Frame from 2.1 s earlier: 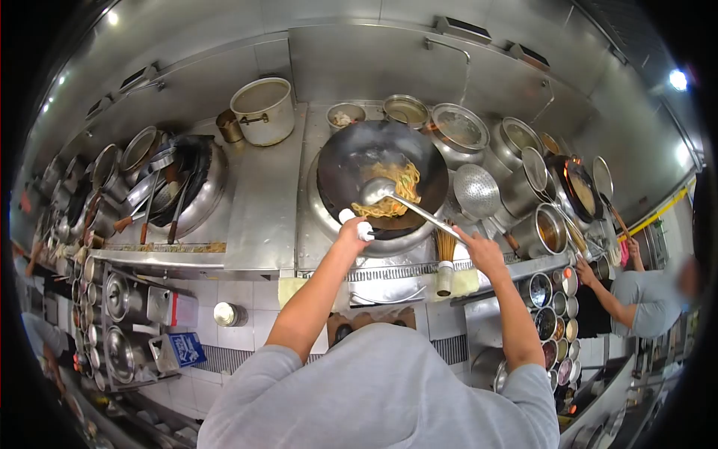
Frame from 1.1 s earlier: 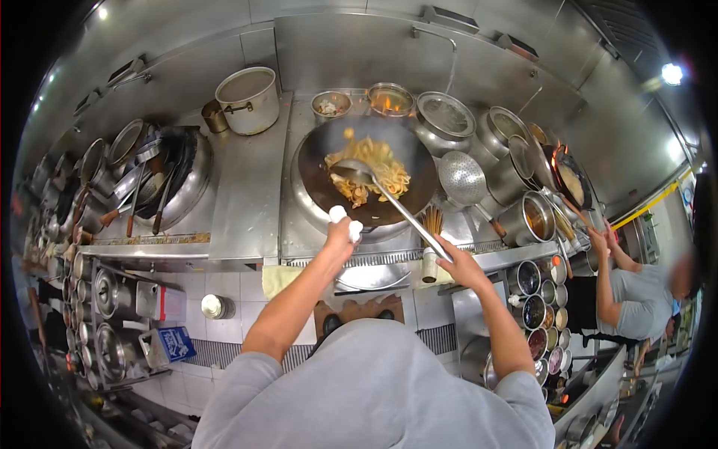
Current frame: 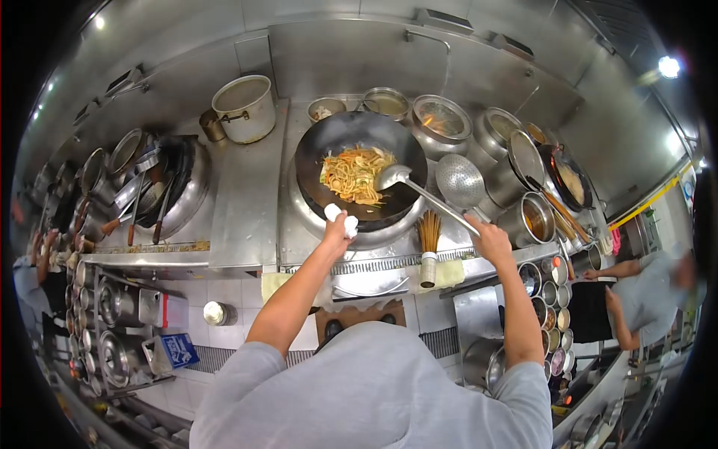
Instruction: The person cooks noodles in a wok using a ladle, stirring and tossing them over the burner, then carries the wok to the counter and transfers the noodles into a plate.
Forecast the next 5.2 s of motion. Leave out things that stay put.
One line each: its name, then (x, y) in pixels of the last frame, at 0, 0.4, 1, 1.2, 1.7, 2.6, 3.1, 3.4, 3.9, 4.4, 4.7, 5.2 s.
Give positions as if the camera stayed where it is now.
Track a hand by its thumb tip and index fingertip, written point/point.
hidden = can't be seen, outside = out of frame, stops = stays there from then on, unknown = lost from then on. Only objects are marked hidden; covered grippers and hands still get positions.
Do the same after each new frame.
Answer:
long steel ladle: (427, 196) (414, 206) (369, 179) (390, 202) (393, 225) (394, 210) (431, 207) (427, 219) (409, 194) (409, 168) (390, 176) (404, 175)
white cloth: (342, 219) (303, 272) (342, 224) (340, 222) (348, 229) (347, 248) (342, 232) (345, 221) (330, 232) (296, 279) stops
left hand: (343, 208)/(345, 211) (296, 257)/(311, 258) (338, 206)/(346, 213) (340, 207)/(345, 212) (353, 217)/(352, 216) (352, 244)/(349, 236) (346, 227)/(343, 223) (347, 214)/(343, 211) (333, 221)/(334, 220) (297, 289)/(291, 270) (306, 291)/(289, 268) (304, 290)/(286, 268)
right hand: (479, 235)/(470, 213) (473, 244)/(466, 222) (399, 219)/(401, 198) (445, 240)/(438, 217) (448, 270)/(444, 248) (440, 260)/(440, 237) (491, 252)/(484, 229) (490, 256)/(483, 232) (414, 252)/(423, 236) (420, 211)/(425, 194) (420, 230)/(423, 206) (415, 221)/(422, 206)

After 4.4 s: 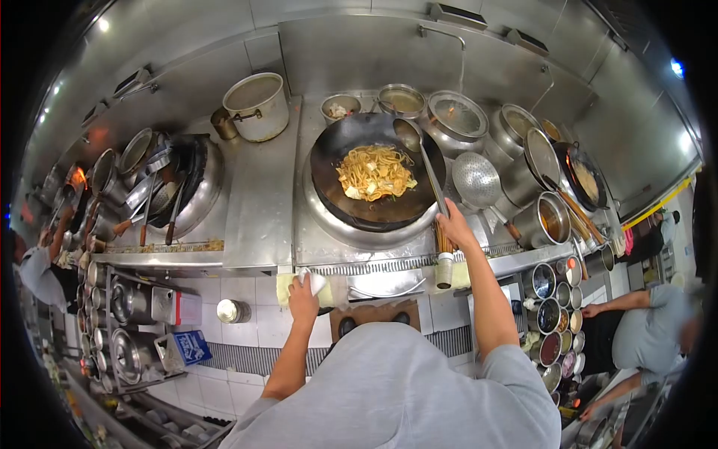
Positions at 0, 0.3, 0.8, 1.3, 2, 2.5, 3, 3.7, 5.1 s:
long steel ladle: (427, 168) (408, 177) (422, 175) (399, 173) (426, 208) (453, 183) (446, 191) (436, 201) (488, 148)
left hand: (313, 290)/(307, 271) (322, 292)/(305, 270) (320, 291)/(302, 270) (290, 277)/(281, 260) (373, 196)/(372, 171) (405, 155)/(404, 133) (403, 160)/(398, 142) (398, 163)/(393, 142) (353, 270)/(349, 257)
right hand: (439, 213)/(443, 195) (438, 233)/(441, 208) (433, 222)/(440, 207) (435, 217)/(435, 194) (433, 284)/(439, 268) (451, 292)/(461, 265) (464, 299)/(476, 267) (458, 300)/(461, 272) (492, 155)/(492, 159)

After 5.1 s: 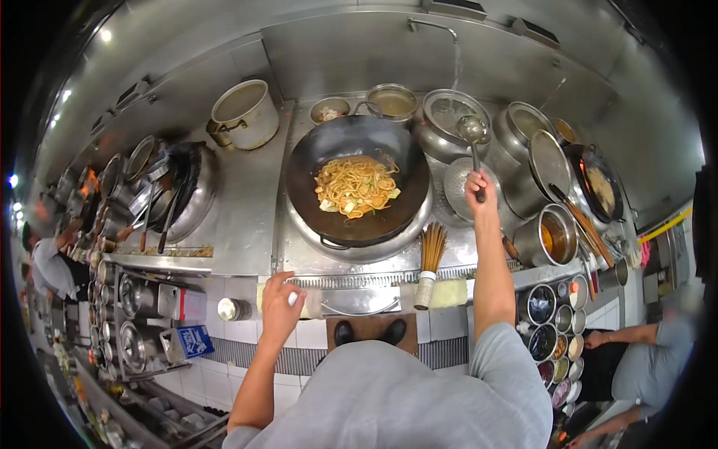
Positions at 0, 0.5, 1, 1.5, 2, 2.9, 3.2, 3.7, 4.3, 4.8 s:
black wok: (358, 181) (358, 181) (355, 179) (351, 190) (347, 191) (346, 186) (346, 186) (346, 186) (351, 184) (354, 184)
long steel ladle: (476, 157) (487, 212) (434, 230) (346, 259) (335, 256) (398, 261) (446, 219) (477, 198) (356, 184) (355, 237)
stir-fried noodles: (356, 186) (356, 186) (356, 186) (345, 200) (339, 194) (349, 180) (349, 180) (349, 180) (349, 180) (358, 200)
left hand: (304, 295)/(299, 282) (332, 253)/(329, 240) (346, 247)/(340, 247) (345, 261)/(337, 262) (336, 263)/(324, 263) (330, 263)/(325, 246) (328, 267)/(330, 244) (285, 269)/(277, 246) (340, 249)/(332, 247) (341, 251)/(334, 252)
right hand: (481, 165)/(480, 170) (487, 250)/(498, 234) (441, 309)/(459, 284) (414, 305)/(415, 276) (415, 305)/(411, 270) (447, 321)/(453, 310) (529, 256)/(528, 244) (556, 218)/(548, 206) (377, 228)/(387, 211) (424, 279)/(417, 260)

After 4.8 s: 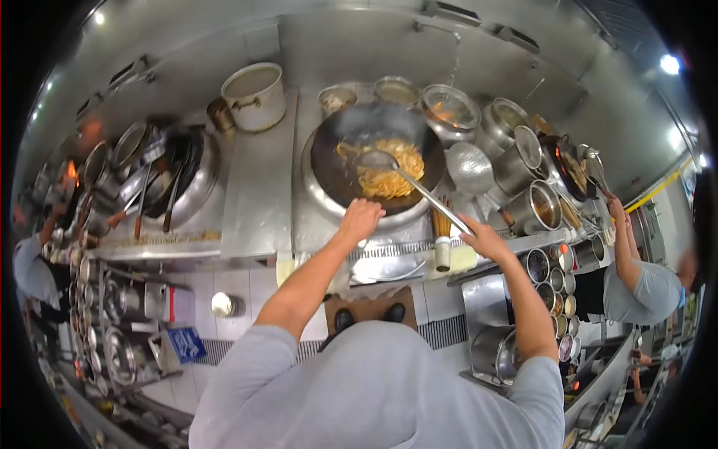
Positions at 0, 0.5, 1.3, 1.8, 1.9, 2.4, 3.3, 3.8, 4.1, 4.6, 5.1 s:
black wok: (378, 158) (373, 184) (377, 161) stops
long steel ladle: (415, 185) (422, 185) (426, 197) (420, 197) (418, 186) (461, 168) (482, 219) (482, 225) stops
white cloth: (301, 263) (301, 263) (301, 263) (301, 263) (301, 263) (301, 263) (301, 263) (312, 266) (304, 257) (419, 375) outside
stir-fried noodles: (388, 168) (382, 141) (375, 158) stops
left hand: (384, 210)/(376, 212) (372, 263)/(359, 263) (384, 211)/(373, 212) (393, 211)/(385, 211) (395, 211)/(387, 211) (393, 214)/(391, 207) (290, 247)/(276, 231) (316, 273)/(306, 252) (284, 247)/(313, 237) (428, 376)/(428, 371) outside
right hand: (463, 227)/(459, 208) (463, 235)/(463, 212) (431, 267)/(439, 255) (433, 261)/(439, 254) (424, 252)/(429, 246) (445, 213)/(448, 215) (487, 274)/(502, 265) (436, 378)/(429, 381) (417, 392)/(421, 385) (427, 423)/(434, 419) outside

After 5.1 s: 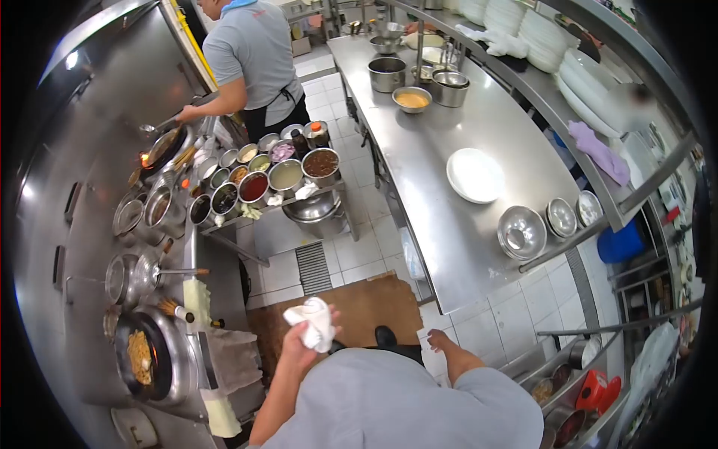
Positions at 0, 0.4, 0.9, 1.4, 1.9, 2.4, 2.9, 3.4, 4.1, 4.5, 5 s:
long steel ladle: (171, 272) (171, 272) (171, 272) (172, 273) (166, 274) (125, 325) (135, 354) (134, 347) (138, 345) (137, 331) (151, 337)
white cloth: (312, 323) (291, 324) (207, 384) (200, 404) (204, 390) (174, 391) (160, 374) (163, 378) (155, 381) (166, 384) (165, 370)
left hand: (307, 321)/(320, 300) (272, 328)/(290, 310) (188, 389)/(189, 370) (182, 395)/(183, 393) (185, 392)/(189, 390) (157, 403)/(161, 390) (146, 378)/(150, 373) (152, 377)/(152, 378) (144, 385)/(147, 385) (155, 386)/(156, 387) (157, 374)/(161, 378)
right hand: (429, 338)/(427, 331) (393, 329)/(392, 328) (323, 297)/(317, 291) (199, 268)/(197, 260) (188, 280)/(188, 276) (129, 338)/(128, 331) (140, 356)/(130, 351) (130, 332)/(125, 330) (127, 324)/(123, 327) (148, 324)/(143, 317) (162, 327)/(162, 324)

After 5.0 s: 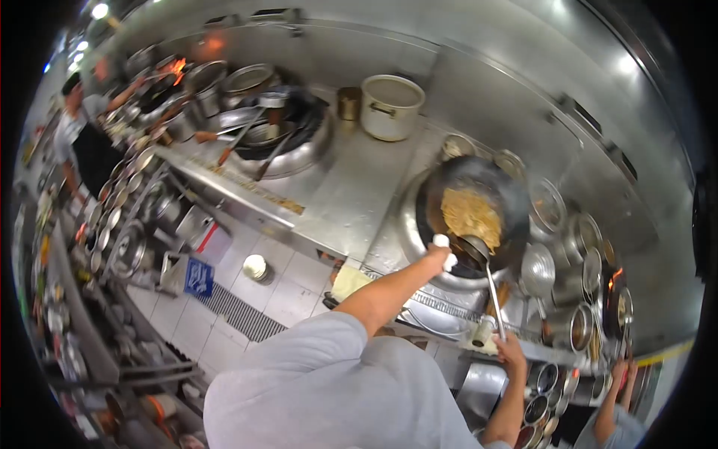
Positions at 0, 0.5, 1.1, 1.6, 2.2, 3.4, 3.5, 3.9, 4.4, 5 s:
black wok: (476, 214) (471, 221) (467, 235) (473, 224) stops
long steel ladle: (491, 283) (502, 257) (499, 254) (522, 266) (490, 276) (476, 253) stops
white cloth: (445, 251) (441, 259) (424, 282) (435, 255) (442, 250) (306, 333) (274, 344) (327, 369) (412, 396) outside
left hand: (449, 247)/(441, 243) (445, 259)/(444, 258) (433, 278)/(436, 267) (440, 251)/(437, 247) (450, 245)/(449, 245) (309, 338)/(312, 327) (278, 350)/(279, 340) (280, 348)/(277, 337) (418, 403)/(426, 392) outside
right hand: (495, 336)/(497, 335) (527, 300)/(526, 294) (532, 305)/(536, 286) (562, 303)/(559, 284) (508, 328)/(512, 316) (518, 323)/(533, 317) (506, 367)/(521, 361) (368, 448)/(373, 445) outside outside

